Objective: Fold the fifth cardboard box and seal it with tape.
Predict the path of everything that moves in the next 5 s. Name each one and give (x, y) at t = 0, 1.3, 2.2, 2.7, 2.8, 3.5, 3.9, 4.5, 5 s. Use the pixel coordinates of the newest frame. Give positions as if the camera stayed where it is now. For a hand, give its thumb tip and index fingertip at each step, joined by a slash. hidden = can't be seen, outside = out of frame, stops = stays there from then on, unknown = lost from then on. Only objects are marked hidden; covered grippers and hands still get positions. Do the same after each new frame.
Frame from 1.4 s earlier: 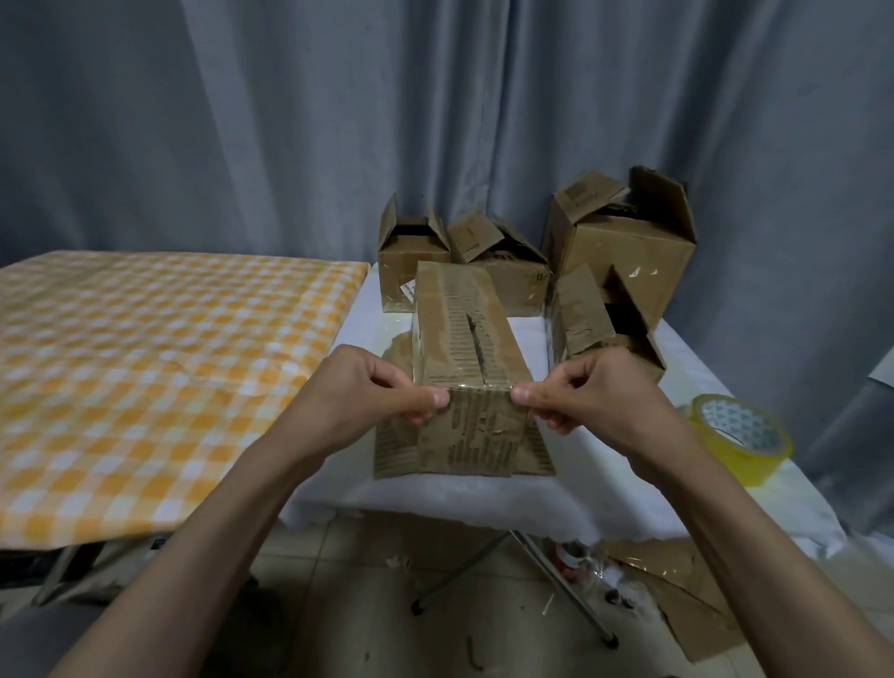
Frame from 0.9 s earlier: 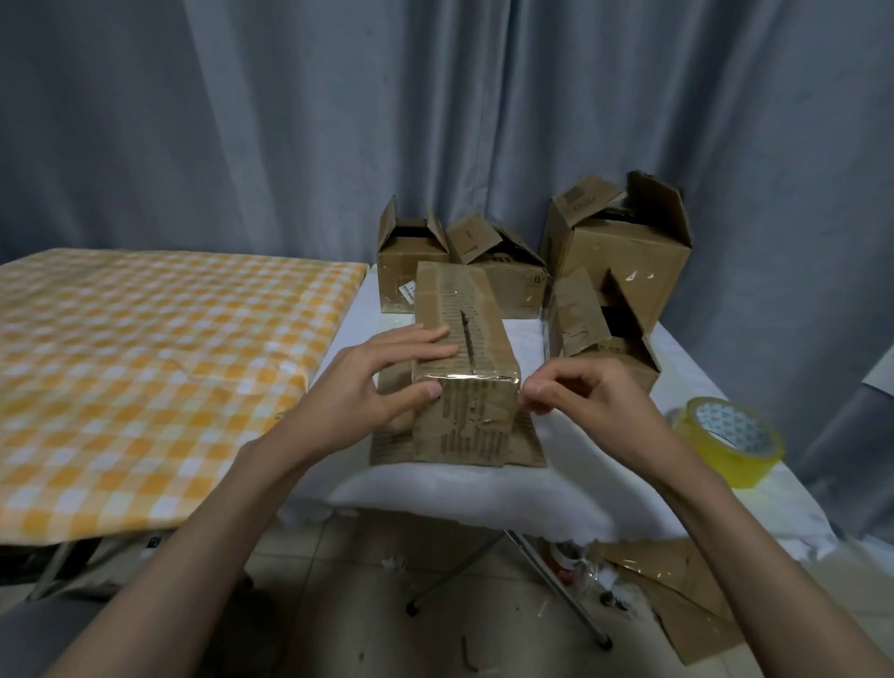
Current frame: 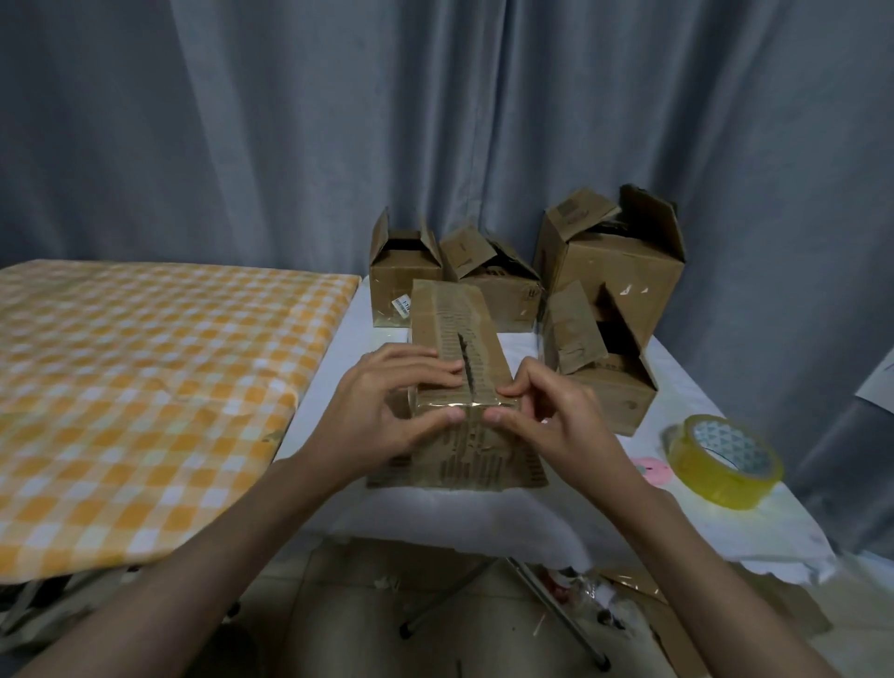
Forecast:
long brown cardboard box with torn flaps: (457, 389) (449, 413) (420, 424) (419, 325) (422, 328) (421, 396) (424, 399) (420, 414) (419, 412)
left hand: (466, 412)/(462, 363) (456, 340)/(449, 324) (338, 310)/(316, 342) (275, 274)/(278, 279) (285, 300)/(293, 292) (296, 348)/(299, 361) (296, 359)/(304, 326) (265, 332)/(323, 353) (329, 376)/(325, 367)
right hand: (485, 413)/(511, 407) (536, 355)/(507, 361) (541, 356)/(514, 385) (538, 338)/(552, 311) (524, 369)/(539, 322) (562, 347)/(536, 365) (525, 365)/(524, 365) (564, 406)/(536, 372) (512, 351)/(539, 368)

